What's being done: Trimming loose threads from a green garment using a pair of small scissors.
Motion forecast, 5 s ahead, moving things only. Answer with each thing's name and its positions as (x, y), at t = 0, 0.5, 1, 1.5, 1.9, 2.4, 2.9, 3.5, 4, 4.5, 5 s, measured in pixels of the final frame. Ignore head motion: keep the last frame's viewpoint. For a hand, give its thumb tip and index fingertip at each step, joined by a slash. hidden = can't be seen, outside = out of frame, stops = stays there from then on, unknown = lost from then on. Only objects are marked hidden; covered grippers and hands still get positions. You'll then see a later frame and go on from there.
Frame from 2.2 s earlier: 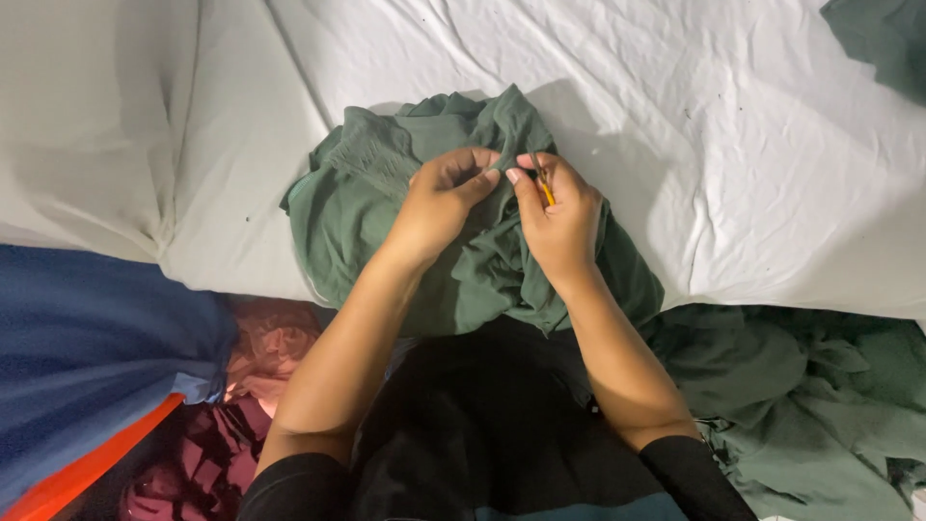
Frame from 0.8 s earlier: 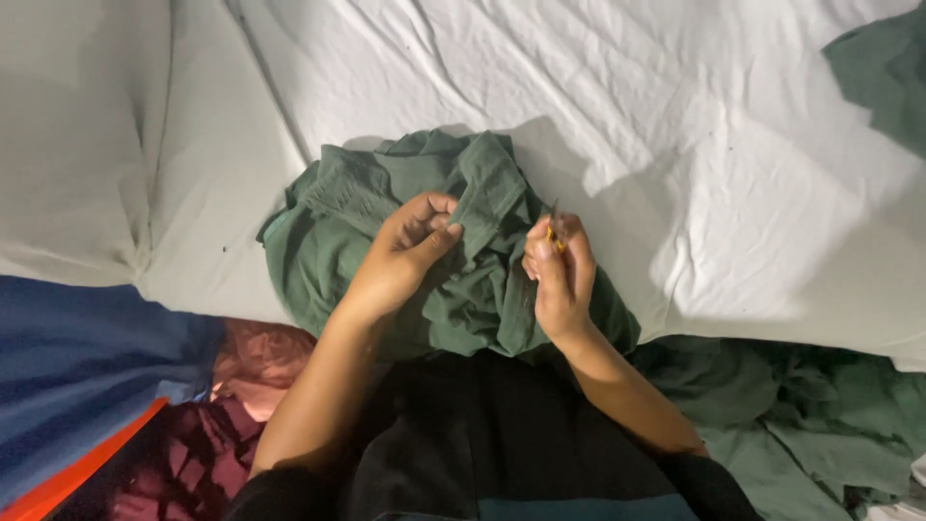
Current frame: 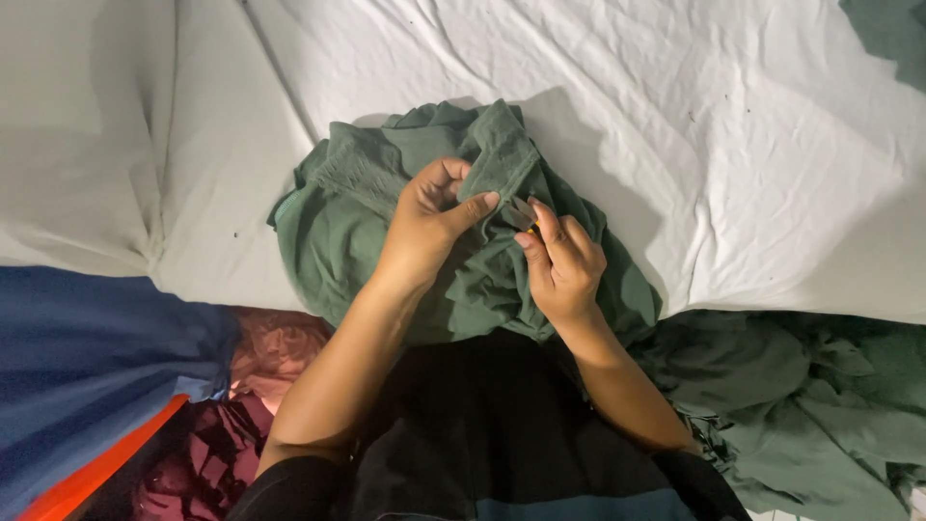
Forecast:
green collared shirt: (463, 232) (466, 232) (467, 232) (465, 234) (450, 235) (441, 232) (438, 227) stops
yellow-handled thread snips: (528, 223) (530, 224) (532, 225) (581, 223) (581, 232) (570, 249) (486, 248) (505, 243) (510, 254) (487, 263) (499, 252)
left hand: (504, 193)/(487, 180) (499, 196)/(482, 183) (501, 197)/(486, 181) (460, 188)/(471, 173) (403, 236)/(391, 194) (438, 302)/(430, 306) (430, 226)/(426, 224) (423, 346)/(398, 361) (420, 246)/(413, 248) (423, 228)/(411, 237) (398, 230)/(400, 238)
right hand: (522, 233)/(535, 201) (522, 233)/(532, 207) (524, 232)/(534, 206) (573, 230)/(576, 200) (552, 203)/(555, 197) (536, 226)/(537, 223) (464, 237)/(463, 230) (478, 234)/(475, 230) (487, 237)/(477, 234) (463, 244)/(454, 232) (477, 246)/(477, 224)

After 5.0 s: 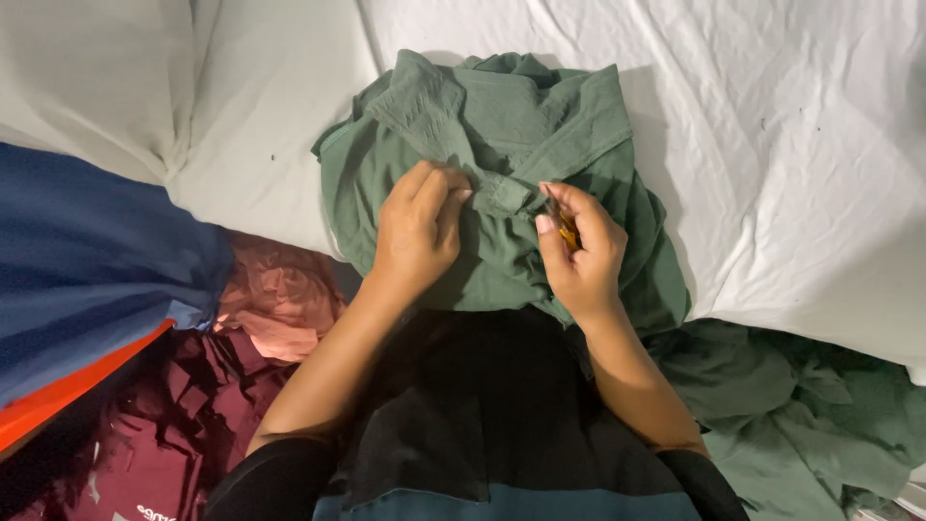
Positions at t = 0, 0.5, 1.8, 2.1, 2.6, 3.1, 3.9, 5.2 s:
yellow-handled thread snips: (564, 227) (510, 257) (486, 254) (484, 251) (488, 261) (636, 200) (662, 124) (673, 141)
left hand: (466, 184)/(466, 193) (471, 193)/(470, 201) (441, 203)/(448, 211) (440, 204)/(448, 212) (437, 220)/(447, 230) (421, 266)/(415, 238) (414, 153)/(360, 83) (373, 129)/(357, 87)
right hand: (543, 216)/(547, 193) (523, 249)/(482, 245) (493, 237)/(464, 248) (488, 235)/(464, 247) (495, 244)/(466, 253) (589, 182)/(613, 171) (617, 120)/(633, 101) (655, 103)/(666, 90)

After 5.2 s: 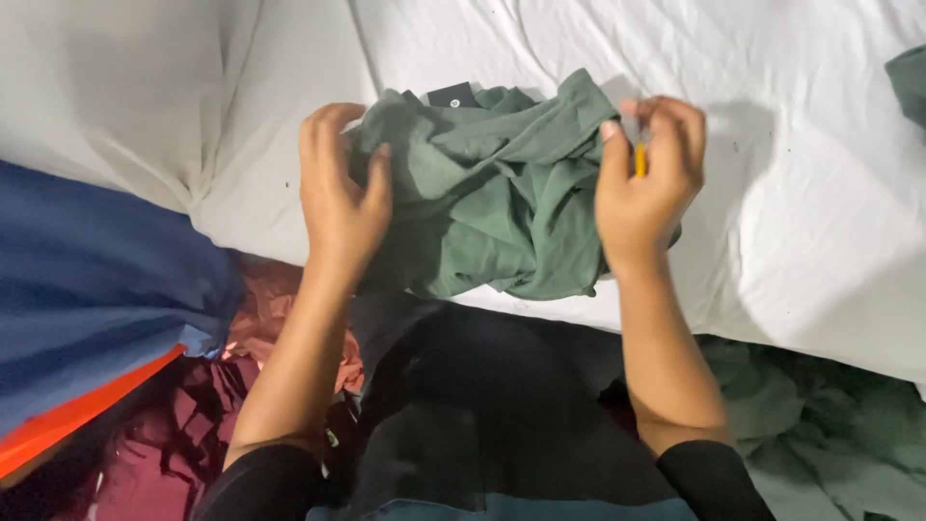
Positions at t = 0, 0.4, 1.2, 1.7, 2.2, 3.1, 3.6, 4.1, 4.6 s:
green collared shirt: (489, 188) (482, 187) (503, 180) (530, 182) (518, 185) (491, 199) (491, 199) (494, 195) (531, 163)
yellow-handled thread snips: (639, 153) (525, 182) (728, 242) (848, 339) outside (657, 275) (709, 238) (624, 88) (877, 22)
left hand: (376, 149)/(363, 114) (443, 177)/(445, 141) (454, 344)/(439, 336) (535, 232)/(548, 206) (575, 186)/(562, 198) (431, 337)/(418, 325) (507, 340)/(485, 329) (415, 177)/(390, 123) (361, 12)/(340, 50)
right hand: (620, 121)/(629, 110) (511, 164)/(509, 160) (720, 261)/(693, 251) (811, 430)/(757, 481) outside (624, 275)/(617, 280) (688, 221)/(665, 215) (576, 98)/(592, 93) (802, 29)/(822, 3)

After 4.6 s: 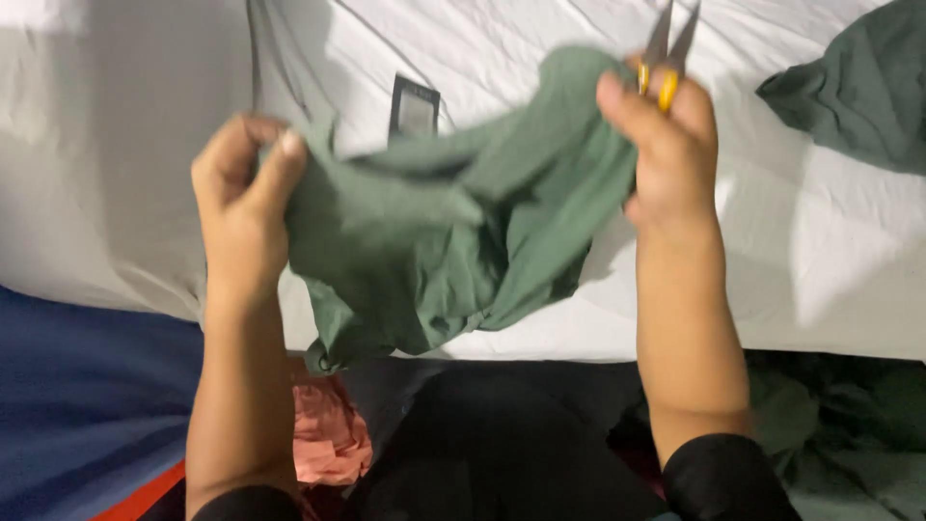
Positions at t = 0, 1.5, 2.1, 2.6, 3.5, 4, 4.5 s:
green collared shirt: (460, 217) (451, 263) stops
yellow-handled thread snips: (661, 72) (566, 214) (582, 233) (577, 236) (541, 272) (547, 263) (547, 261)
left hand: (297, 137)/(288, 164) (500, 265)/(501, 223) (481, 252)/(486, 236) (464, 248)/(481, 249) (476, 242)/(483, 248) stops
right hand: (610, 87)/(626, 67) (526, 210)/(531, 202) (539, 229)/(546, 212) (541, 224)/(547, 215) (501, 252)/(504, 245) (521, 242)/(522, 246) (526, 252)/(526, 260)

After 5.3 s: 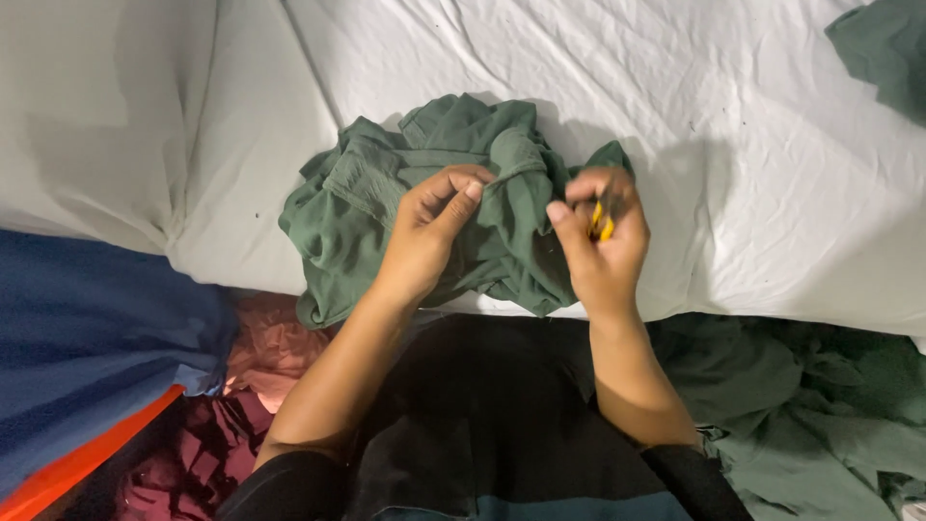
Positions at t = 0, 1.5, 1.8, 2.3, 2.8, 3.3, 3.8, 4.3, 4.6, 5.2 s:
green collared shirt: (449, 210) (451, 205) (457, 205) (455, 207) (458, 213) (481, 209) (470, 211) (473, 206) (465, 206) (461, 209)
yellow-handled thread snips: (603, 217) (548, 241) (571, 236) (607, 197) (641, 160) (754, 170) (689, 168) (586, 247) (582, 240) (596, 210)
left hand: (477, 183)/(488, 197) (500, 216)/(511, 208) (497, 216)/(511, 208) (480, 213)/(495, 201) (455, 230)/(448, 211) (411, 168)/(409, 175) (499, 238)/(500, 199) (514, 227)/(520, 216) (504, 235)/(510, 219) (417, 289)/(417, 287)
right hand: (561, 196)/(574, 193) (529, 208)/(524, 209) (533, 208)/(533, 207) (577, 179)/(574, 190) (611, 148)/(604, 148) (718, 171)/(700, 169) (657, 162)/(645, 163) (549, 216)/(554, 211) (556, 201)/(553, 206) (551, 210)/(575, 174)

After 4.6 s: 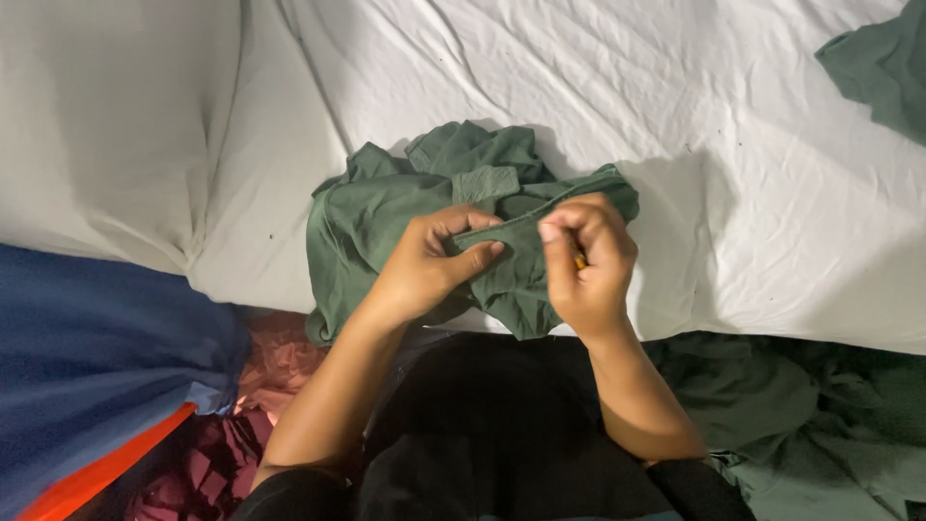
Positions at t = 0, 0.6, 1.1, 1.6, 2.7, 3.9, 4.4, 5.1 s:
green collared shirt: (466, 226) (463, 228) (476, 231) (472, 224) (465, 231) (531, 127) (523, 140) (526, 136)
yellow-handled thread snips: (577, 256) (594, 229) (592, 271) (595, 281) (581, 248) (654, 241) (629, 226) (528, 263)
left hand: (503, 252)/(509, 237) (420, 304)/(421, 303) (482, 225)/(502, 198) (526, 259)/(518, 242) (416, 247)/(432, 257) (446, 190)/(462, 202) (443, 234)/(453, 256) (492, 238)/(498, 243)
right hand: (551, 219)/(549, 225) (551, 229)/(573, 195) (560, 266)/(576, 260) (557, 270)/(579, 278) (529, 270)/(579, 178) (629, 227)/(641, 202) (599, 215)/(601, 209) (501, 237)/(506, 237)

